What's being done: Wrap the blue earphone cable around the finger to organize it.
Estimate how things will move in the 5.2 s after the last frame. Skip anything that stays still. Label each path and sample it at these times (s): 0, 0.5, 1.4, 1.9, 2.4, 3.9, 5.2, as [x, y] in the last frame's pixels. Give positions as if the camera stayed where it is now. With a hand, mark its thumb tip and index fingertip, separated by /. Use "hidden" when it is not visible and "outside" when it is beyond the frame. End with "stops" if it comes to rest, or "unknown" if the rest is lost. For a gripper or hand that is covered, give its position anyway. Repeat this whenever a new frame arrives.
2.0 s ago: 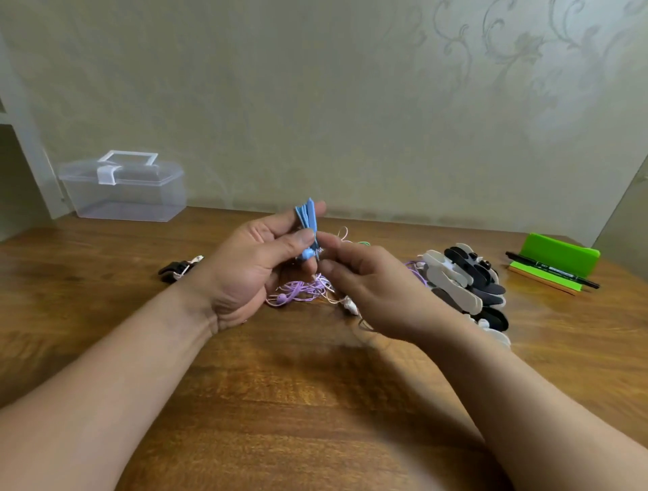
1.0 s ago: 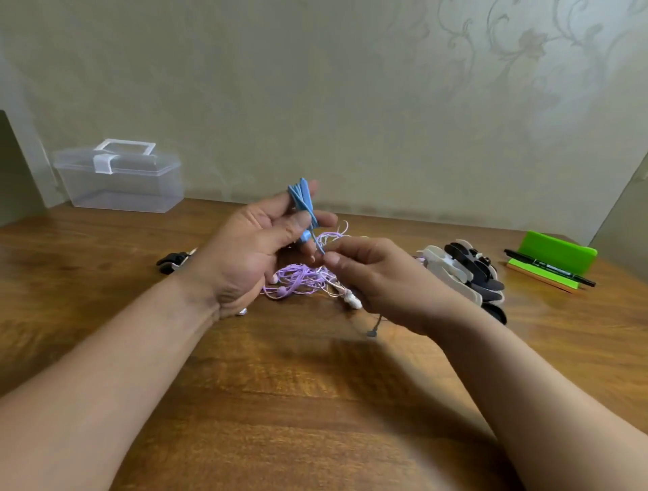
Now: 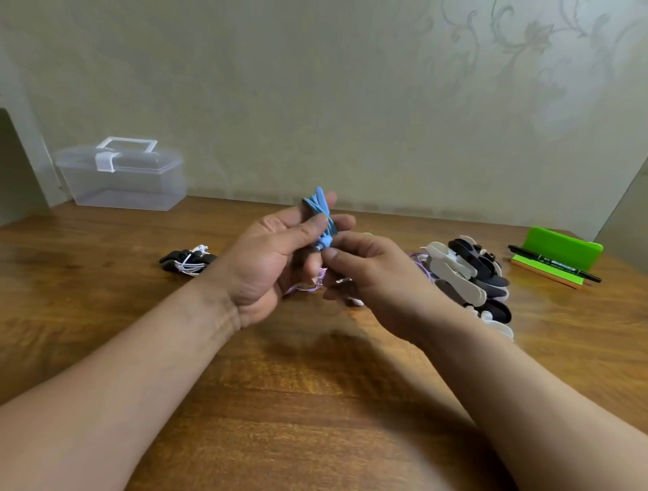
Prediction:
blue earphones: [322, 218] [316, 211] [303, 220] [311, 234] [307, 226] [327, 247] [331, 256]
left hand: [326, 222]/[343, 206] [320, 218]/[328, 191] [300, 221]/[309, 203] [314, 235]/[324, 223] [319, 238]/[333, 229] [325, 242]/[332, 252] [333, 240]/[341, 251]
right hand: [326, 254]/[312, 261] [303, 263]/[308, 267] [304, 254]/[331, 244] [326, 269]/[326, 256] [317, 266]/[326, 268] [341, 237]/[328, 250] [336, 244]/[326, 248]

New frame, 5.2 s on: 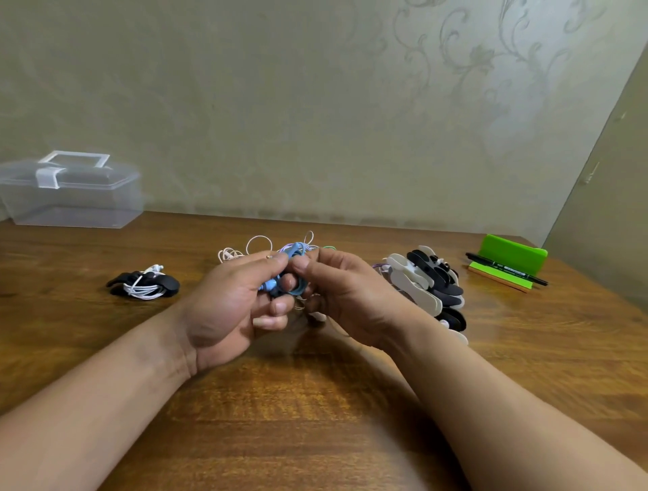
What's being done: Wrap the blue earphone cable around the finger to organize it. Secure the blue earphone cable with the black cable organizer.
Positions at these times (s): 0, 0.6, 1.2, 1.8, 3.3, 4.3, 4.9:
blue earphones: [288, 273] [273, 256] [286, 262] [283, 265] [273, 247] [277, 254] [290, 250]
black cable organizer: [425, 267] [425, 267] [425, 267] [429, 268] [303, 267] [295, 273] [298, 273]
left hand: [288, 257]/[297, 268] [268, 238]/[270, 256] [281, 245]/[291, 263] [279, 248]/[282, 268] [269, 235]/[285, 248] [272, 241]/[280, 259] [288, 242]/[293, 256]
right hand: [292, 262]/[284, 265] [280, 273]/[281, 262] [287, 272]/[285, 270] [426, 254]/[432, 265] [299, 247]/[293, 261] [290, 256]/[275, 260] [301, 255]/[290, 269]

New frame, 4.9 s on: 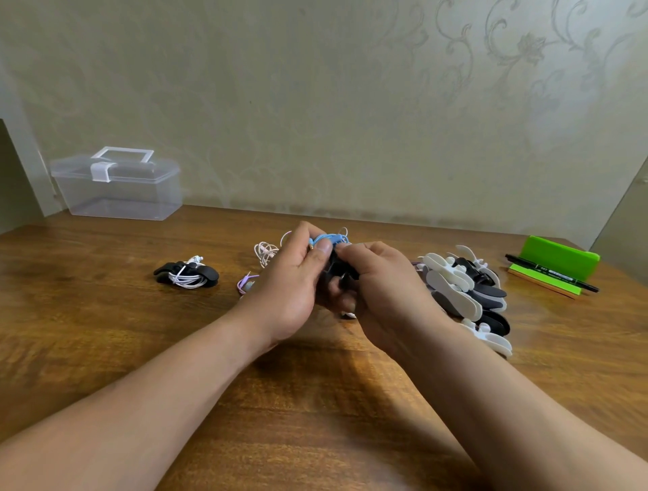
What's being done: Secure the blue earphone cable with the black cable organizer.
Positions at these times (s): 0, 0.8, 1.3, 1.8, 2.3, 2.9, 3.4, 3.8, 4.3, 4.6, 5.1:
blue earphones: [329, 245] [339, 255] [343, 262] [320, 251] [320, 253] [317, 268] [323, 277] [322, 275] [329, 273] [314, 267] [312, 257]
black cable organizer: [339, 268] [348, 271] [353, 278] [331, 264] [323, 261] [325, 262] [326, 268] [328, 267] [347, 264] [325, 257] [322, 259]
left hand: [328, 238]/[332, 251] [339, 246]/[344, 255] [344, 249]/[348, 261] [317, 243]/[323, 250] [317, 243]/[326, 251] [318, 252]/[329, 253] [322, 264]/[331, 271] [323, 258]/[342, 266] [324, 254]/[330, 270] [309, 245]/[319, 257] [313, 263]/[327, 255]
right hand: [340, 250]/[328, 264] [354, 267]/[333, 252] [372, 259]/[363, 246] [342, 248]/[336, 237] [340, 251]/[336, 254] [335, 257]/[335, 263] [331, 257]/[332, 266] [333, 266]/[346, 271] [331, 261]/[345, 264] [329, 267]/[326, 255] [334, 269]/[325, 258]

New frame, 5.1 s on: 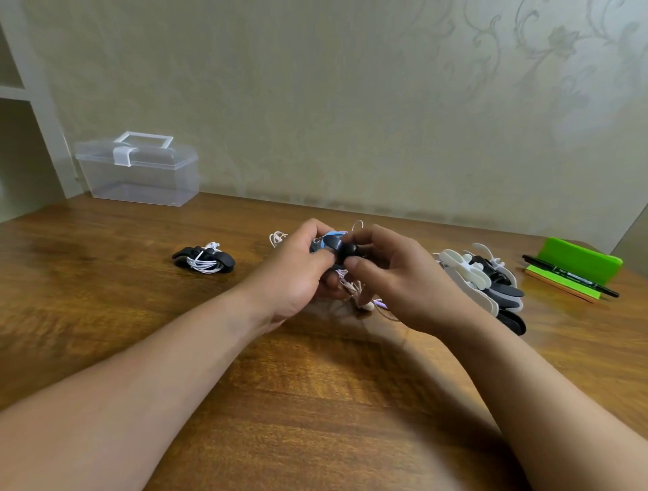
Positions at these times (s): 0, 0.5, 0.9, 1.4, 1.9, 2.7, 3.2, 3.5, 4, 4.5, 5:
blue earphones: [329, 247] [335, 256] [345, 266] [342, 254] [353, 250] [358, 252] [355, 251] [354, 249] [358, 262] [356, 267] [347, 260]
black cable organizer: [341, 249] [336, 248] [340, 253] [349, 250] [361, 244] [369, 250] [363, 242] [357, 240] [362, 254] [360, 260] [351, 254]
left hand: [330, 254]/[345, 246] [336, 254]/[350, 242] [340, 257]/[354, 252] [342, 244]/[357, 239] [333, 242]/[339, 240] [342, 245]/[350, 247] [335, 245]/[342, 245] [330, 239]/[340, 242] [344, 250]/[351, 247] [346, 253]/[351, 249] [340, 247]/[340, 234]
right hand: [351, 260]/[343, 249] [348, 256]/[343, 246] [346, 265]/[342, 251] [361, 244]/[354, 241] [371, 235]/[354, 229] [369, 234]/[354, 229] [372, 233]/[354, 229] [364, 241]/[353, 227] [361, 239]/[350, 234] [359, 239]/[340, 237] [353, 258]/[357, 234]

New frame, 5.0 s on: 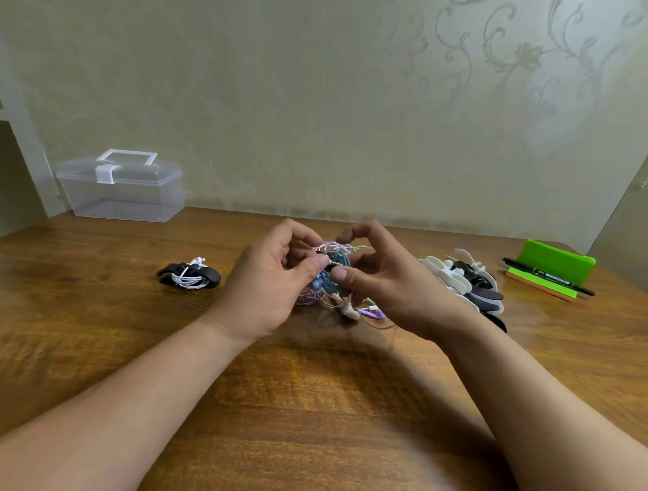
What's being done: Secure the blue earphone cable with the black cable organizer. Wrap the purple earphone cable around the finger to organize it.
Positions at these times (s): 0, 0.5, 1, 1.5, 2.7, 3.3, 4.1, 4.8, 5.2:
blue earphones: [330, 271] [334, 273] [333, 277] [329, 278] [338, 277] [321, 265] [201, 257] [215, 243] [215, 243]
black cable organizer: [333, 265] [329, 253] [322, 261] [324, 266] [337, 277] [327, 263] [205, 271] [216, 237] [216, 237]
purple earphones: [285, 288] [285, 288] [285, 288] [285, 288] [285, 288] [285, 288] [285, 288] [285, 288] [306, 274]
left hand: [323, 259]/[322, 246] [324, 260]/[323, 248] [329, 271]/[337, 236] [324, 250]/[340, 258] [328, 284]/[344, 254] [313, 250]/[326, 250] [180, 229]/[189, 210] [266, 239]/[283, 229] [325, 275]/[291, 276]
right hand: [336, 270]/[339, 246] [337, 256]/[329, 251] [341, 256]/[334, 254] [333, 257]/[334, 256] [346, 274]/[344, 269] [344, 247]/[332, 256] [364, 244]/[355, 251] [409, 237]/[395, 229] [368, 244]/[353, 242]

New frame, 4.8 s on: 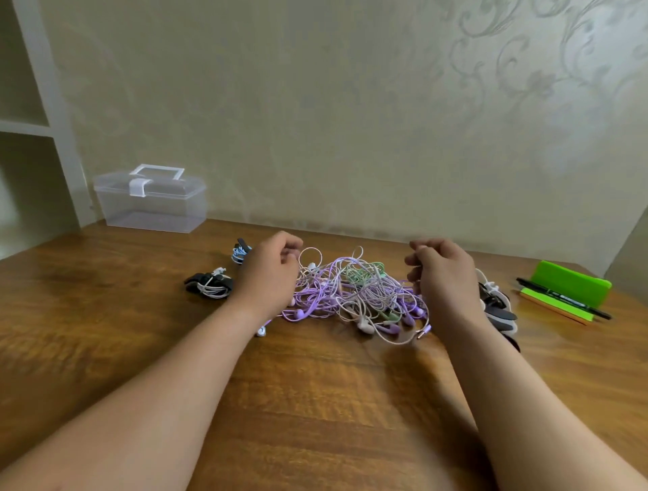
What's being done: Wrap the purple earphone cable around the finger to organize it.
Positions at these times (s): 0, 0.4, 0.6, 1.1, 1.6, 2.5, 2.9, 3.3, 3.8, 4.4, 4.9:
purple earphones: [312, 299] [324, 287] [341, 288] [316, 245] [311, 229] [333, 254] [323, 234] [340, 257] [306, 290] [328, 267] [364, 320]
left hand: [286, 253]/[303, 244] [341, 289]/[309, 289] [344, 294]/[331, 301] [311, 228]/[309, 250] [289, 208]/[289, 227] [332, 244]/[327, 279] [320, 231]/[316, 246] [367, 261]/[359, 249] [319, 213]/[344, 209] [333, 218]/[346, 223] [366, 290]/[350, 317]
right hand: [423, 255]/[410, 247] [384, 261]/[369, 259] [377, 266]/[362, 266] [386, 253]/[377, 258] [366, 254]/[363, 263] [442, 202]/[426, 206] [417, 231]/[385, 209] [388, 244]/[367, 265] [404, 255]/[398, 278] [322, 282]/[337, 296] [439, 225]/[442, 230]

